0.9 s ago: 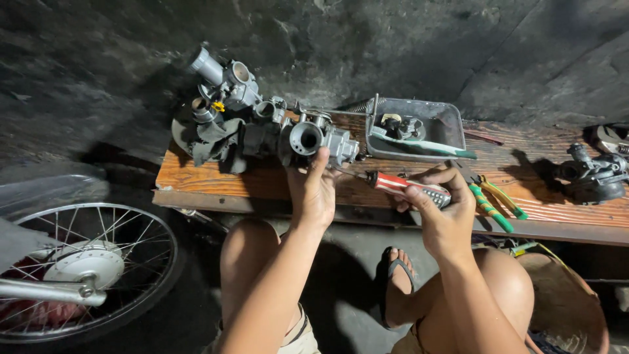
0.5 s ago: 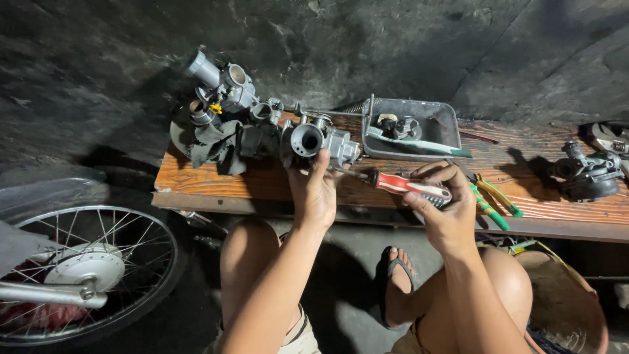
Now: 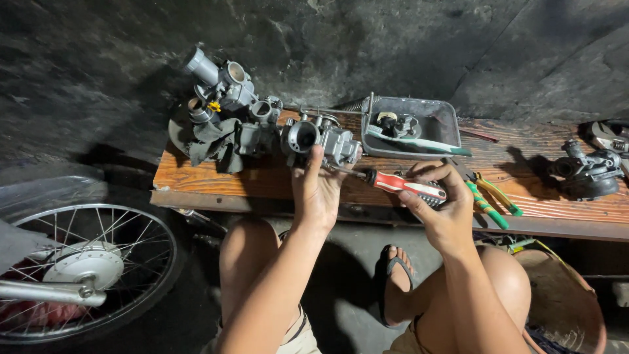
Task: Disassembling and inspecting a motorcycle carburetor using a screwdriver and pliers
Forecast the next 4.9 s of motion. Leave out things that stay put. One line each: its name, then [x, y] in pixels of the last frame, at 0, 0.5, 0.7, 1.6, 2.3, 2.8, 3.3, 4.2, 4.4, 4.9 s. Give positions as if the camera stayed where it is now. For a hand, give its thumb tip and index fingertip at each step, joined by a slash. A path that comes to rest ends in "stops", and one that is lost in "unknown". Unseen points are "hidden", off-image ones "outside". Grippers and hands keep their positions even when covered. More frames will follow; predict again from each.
stars-and-stripes handled screwdriver: [398, 184] [401, 184] [402, 185] [402, 184] [406, 181] [413, 173] stops
left hand: [323, 143]/[317, 134] [328, 148]/[310, 137] [329, 152]/[310, 141] [333, 145]/[299, 137] [339, 148]/[294, 139] stops
right hand: [398, 196]/[419, 184] [406, 187]/[419, 176] [402, 192]/[417, 180] [399, 196]/[420, 174] [450, 167]/[448, 150] [427, 183]/[444, 156] [464, 162]/[442, 150] [434, 175]/[452, 144] [421, 185]/[451, 142] [455, 165]/[452, 143]

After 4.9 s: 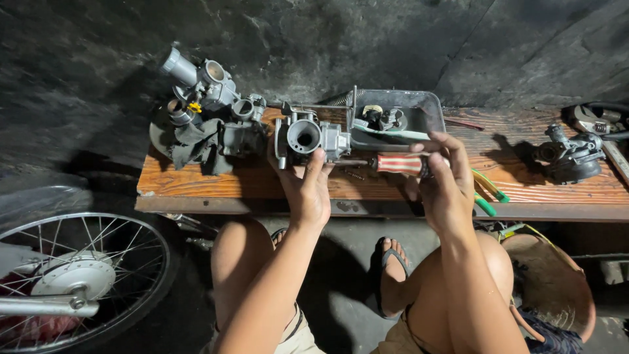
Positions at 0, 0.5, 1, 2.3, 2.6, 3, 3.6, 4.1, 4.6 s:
stars-and-stripes handled screwdriver: [398, 163] [397, 162] [400, 164] [416, 158] [411, 159] [400, 162] stops
left hand: [322, 147]/[275, 136] [320, 149]/[273, 139] [321, 149]/[275, 138] [312, 146]/[268, 136] [312, 146]/[267, 138] [314, 147]/[268, 137] [327, 149]/[282, 140] [330, 152]/[275, 137] [338, 152]/[284, 138]
right hand: [438, 156]/[435, 134] [418, 175]/[433, 133] [425, 168]/[436, 132] [440, 165]/[449, 149] [428, 168]/[437, 151] [412, 179]/[413, 159] [348, 177]/[346, 175] [340, 164]/[339, 170] [342, 168]/[344, 166]

